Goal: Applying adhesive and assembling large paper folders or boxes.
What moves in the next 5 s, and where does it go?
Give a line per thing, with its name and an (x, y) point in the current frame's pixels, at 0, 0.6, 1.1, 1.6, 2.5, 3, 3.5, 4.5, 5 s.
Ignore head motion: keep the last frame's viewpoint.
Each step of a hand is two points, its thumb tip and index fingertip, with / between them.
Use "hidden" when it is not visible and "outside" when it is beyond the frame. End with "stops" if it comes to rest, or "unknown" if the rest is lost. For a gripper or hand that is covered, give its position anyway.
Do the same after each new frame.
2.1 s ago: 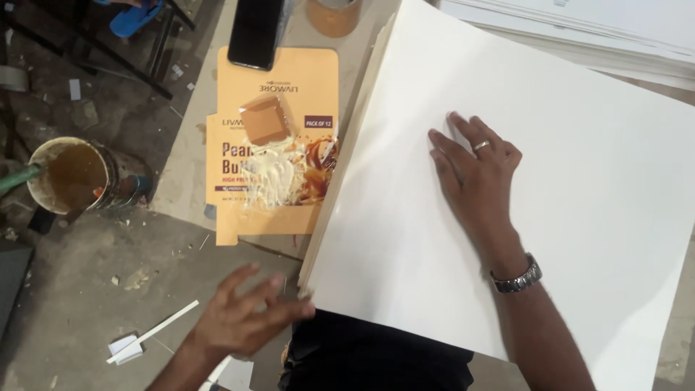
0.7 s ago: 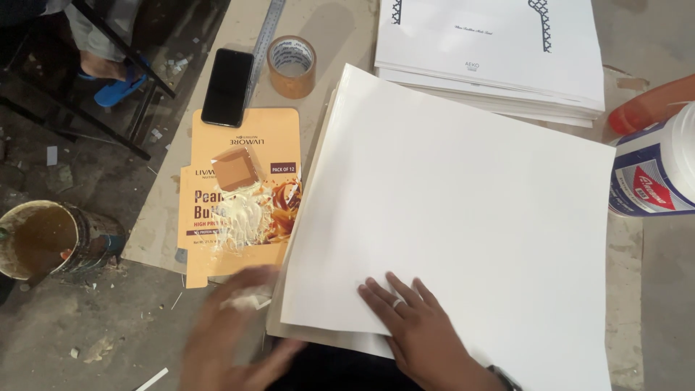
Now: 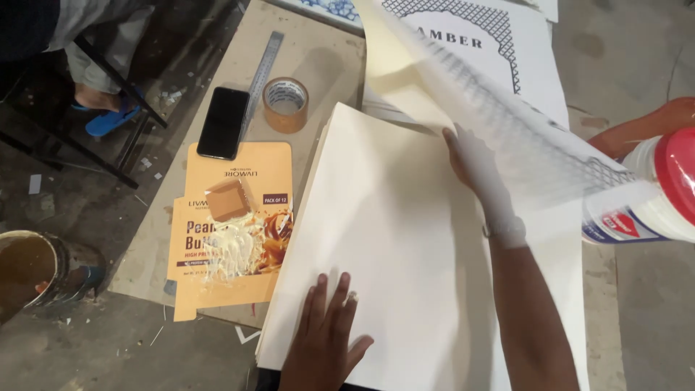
large white paper sheet: (440, 234) (446, 230) (444, 233) (445, 232) (446, 272) (445, 274) (443, 274) (441, 257) (445, 250)
left hand: (374, 341)/(354, 295) (370, 339)/(346, 304) (371, 336)/(346, 298) (371, 336)/(345, 297) (291, 349)/(287, 315) (318, 377)/(309, 307) (315, 359)/(304, 307) (313, 374)/(305, 285) (297, 361)/(308, 310)
right hand: (443, 139)/(441, 125) (440, 134)/(455, 133) (433, 126)/(462, 108) (433, 129)/(458, 108) (431, 133)/(430, 126) (431, 134)/(436, 133) (430, 134)/(432, 137) (389, 172)/(395, 153) (381, 182)/(391, 157)

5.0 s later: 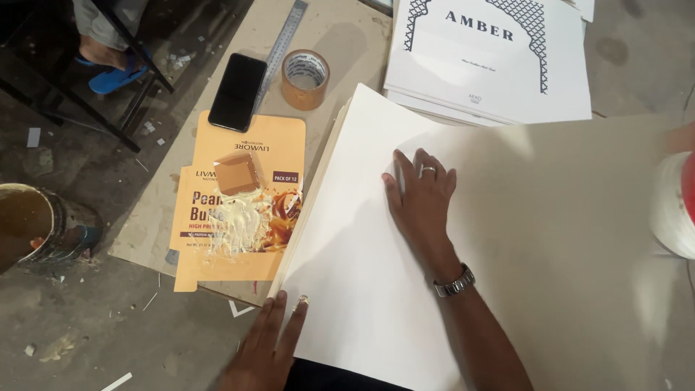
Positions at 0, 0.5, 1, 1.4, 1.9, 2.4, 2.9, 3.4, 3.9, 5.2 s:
left hand: (287, 351)/(302, 300) (294, 360)/(298, 293) (289, 350)/(301, 294) (270, 337)/(300, 292) (244, 246)/(232, 219) (245, 246)/(234, 227) (219, 247)/(229, 228) (220, 280)/(215, 263) (206, 230)/(245, 208) (339, 131)/(347, 124)
right hand: (387, 178)/(399, 154) (386, 179)/(399, 154) (386, 178)/(398, 154) (378, 187)/(398, 156) (377, 188)/(395, 160) (375, 189)/(398, 160) (374, 191)/(396, 162) (374, 191)/(397, 163) (375, 191)/(397, 162) (381, 194)/(384, 173)

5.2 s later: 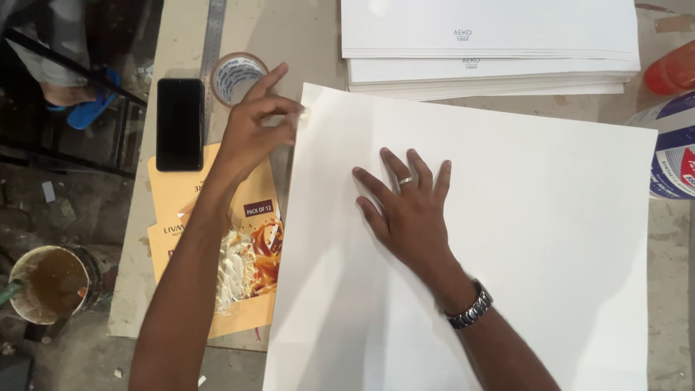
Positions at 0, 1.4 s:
left hand: (294, 126)/(301, 112) (290, 101)/(303, 92)

